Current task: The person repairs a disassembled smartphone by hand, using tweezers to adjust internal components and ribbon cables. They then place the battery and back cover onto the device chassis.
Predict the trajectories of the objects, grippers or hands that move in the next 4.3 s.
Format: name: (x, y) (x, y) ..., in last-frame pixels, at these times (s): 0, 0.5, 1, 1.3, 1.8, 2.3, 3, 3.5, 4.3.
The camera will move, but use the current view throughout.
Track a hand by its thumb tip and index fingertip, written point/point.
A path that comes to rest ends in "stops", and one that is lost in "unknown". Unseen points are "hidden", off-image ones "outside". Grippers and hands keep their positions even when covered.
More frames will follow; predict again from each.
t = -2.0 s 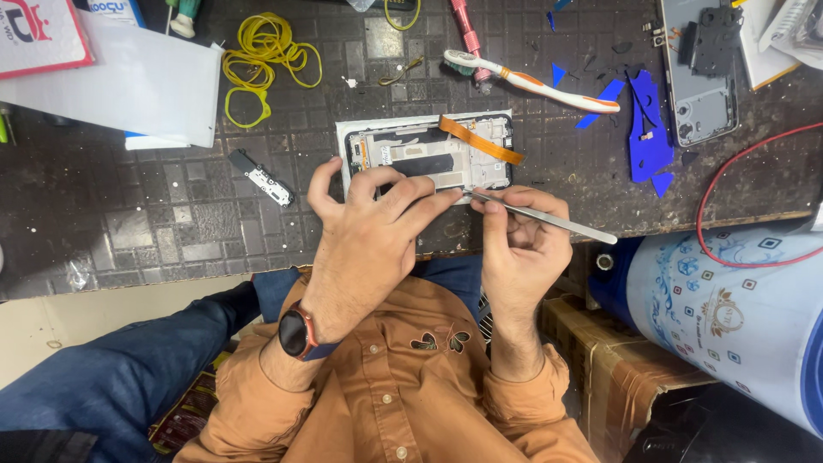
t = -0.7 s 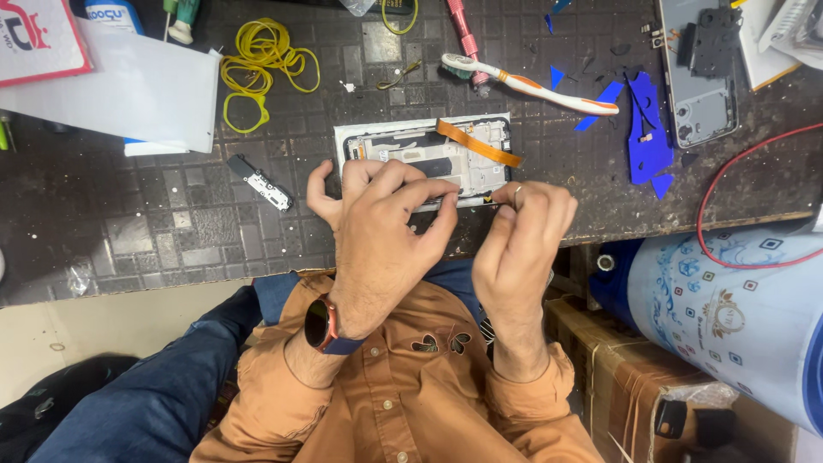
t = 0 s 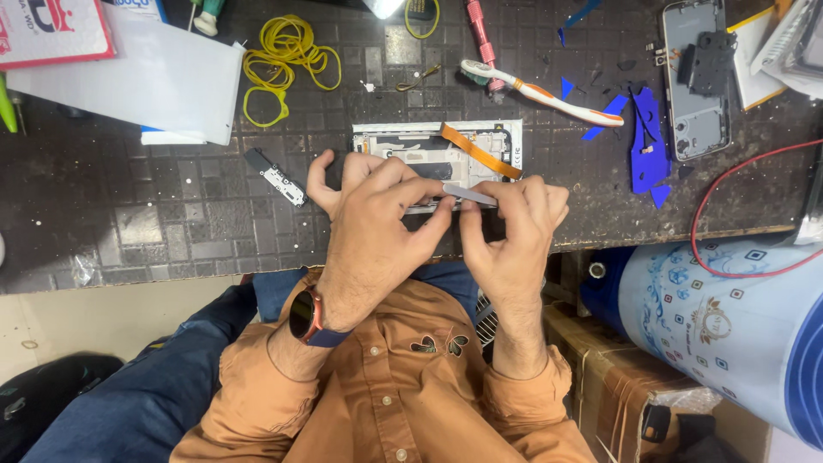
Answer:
metal tweezers: (469, 194) (509, 206) (552, 219) (540, 224) (536, 227) (538, 230) (534, 234) stops
right hand: (467, 202)/(478, 192) (525, 207)/(513, 195) (499, 209)/(507, 198) (489, 209)/(500, 201) (487, 207)/(496, 201) (485, 207)/(495, 201) (484, 211)/(496, 204) (478, 207)/(491, 204) (477, 205)/(487, 203)

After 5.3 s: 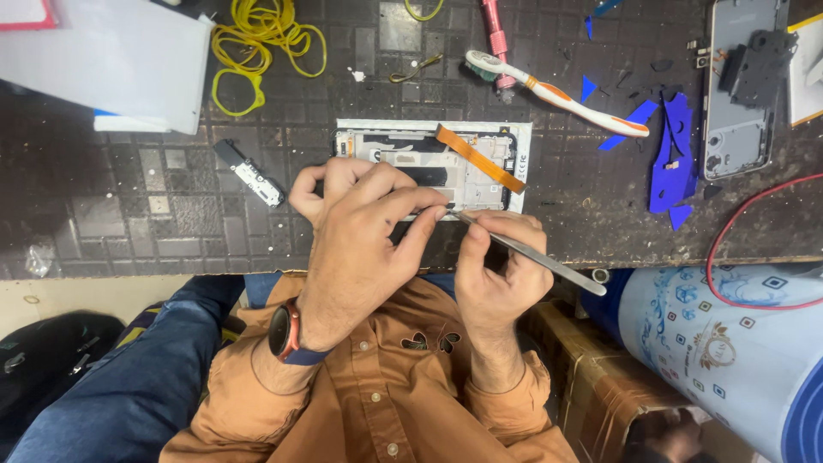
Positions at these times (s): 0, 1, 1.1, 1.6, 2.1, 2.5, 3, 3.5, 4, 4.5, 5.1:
metal tweezers: (530, 253) (524, 254) (526, 259) (523, 260) (516, 265) (523, 268) (517, 268) (531, 270) (549, 263) (519, 260) (531, 235)
open smartphone chassis: (424, 171) (424, 170) (423, 171) (422, 170) (424, 172) (423, 175) (424, 176) (427, 179) (414, 190) (415, 199) (423, 185)
left hand: (439, 212)/(440, 201) (440, 211)/(438, 200) (439, 213)/(438, 199) (439, 213)/(437, 201) (439, 212)/(437, 200) (436, 216)/(434, 204) (436, 217)/(436, 207) (437, 219)/(437, 208) (392, 221)/(407, 211) (352, 233)/(360, 217) (338, 227)/(328, 186)
right hand: (475, 219)/(489, 220) (471, 217)/(485, 220) (467, 223)/(485, 222) (468, 221)/(481, 223) (464, 219)/(477, 225) (470, 224)/(480, 228) (467, 222)/(479, 227) (477, 225)/(487, 226) (495, 228)/(509, 219) (462, 232)/(481, 221) (479, 209)/(497, 203)

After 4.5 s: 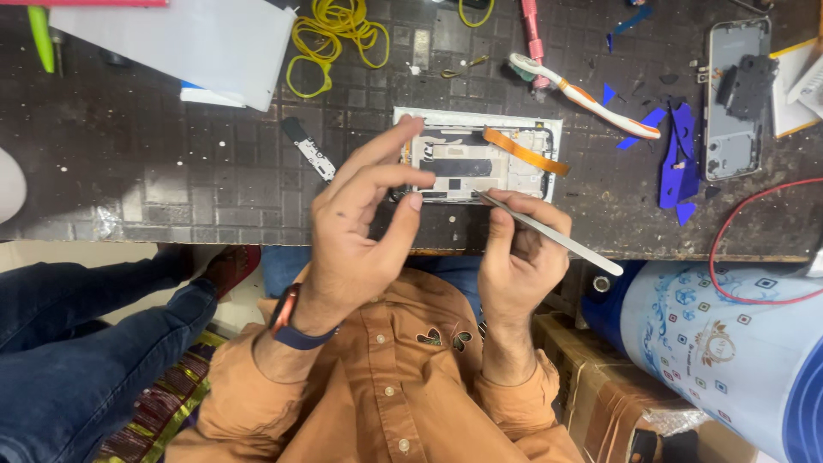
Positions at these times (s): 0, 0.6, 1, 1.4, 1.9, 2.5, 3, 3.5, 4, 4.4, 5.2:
metal tweezers: (550, 233) (561, 211) (539, 213) (510, 210) (498, 199) (494, 211) (487, 214) (497, 216) (489, 238) (483, 236) (484, 234)
left hand: (414, 197)/(428, 179) (390, 199)/(390, 158) (393, 195)/(395, 168) (394, 195)/(396, 170) (394, 196)/(397, 172) (395, 196)/(403, 166) stops
right hand: (499, 210)/(516, 200) (514, 189)/(531, 183) (483, 192)/(506, 182) (455, 189)/(472, 181) (446, 185)/(462, 177) (438, 190)/(459, 183) (436, 189)/(454, 188) (442, 190)/(463, 186) (441, 206)/(457, 205) (436, 203)/(453, 203) (435, 196)/(455, 199)

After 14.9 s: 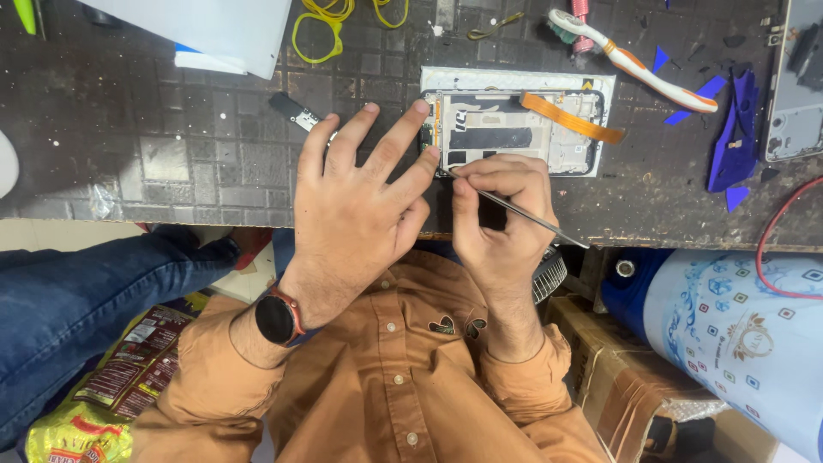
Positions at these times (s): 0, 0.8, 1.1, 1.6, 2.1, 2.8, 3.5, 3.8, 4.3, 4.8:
metal tweezers: (517, 210) (515, 204) (516, 203) (514, 203) (577, 233) (680, 119) (686, 124) stops
orange ribbon cable: (572, 122) (572, 122) (572, 122) (572, 122) (572, 122) (572, 122) (575, 138) (577, 147) (582, 172) (572, 263)
open smartphone chassis: (513, 132) (511, 131) (512, 133) (512, 132) (510, 134) (506, 136) (470, 131) (482, 132) (489, 132) (505, 134)
left hand: (412, 192)/(428, 152) (417, 180)/(426, 151) stops
right hand: (459, 175)/(475, 181) (461, 170)/(477, 178) (461, 167)/(480, 174) (459, 165)/(479, 172) (535, 203)/(544, 200) (668, 158)/(706, 128) (492, 50)/(498, 7) unknown

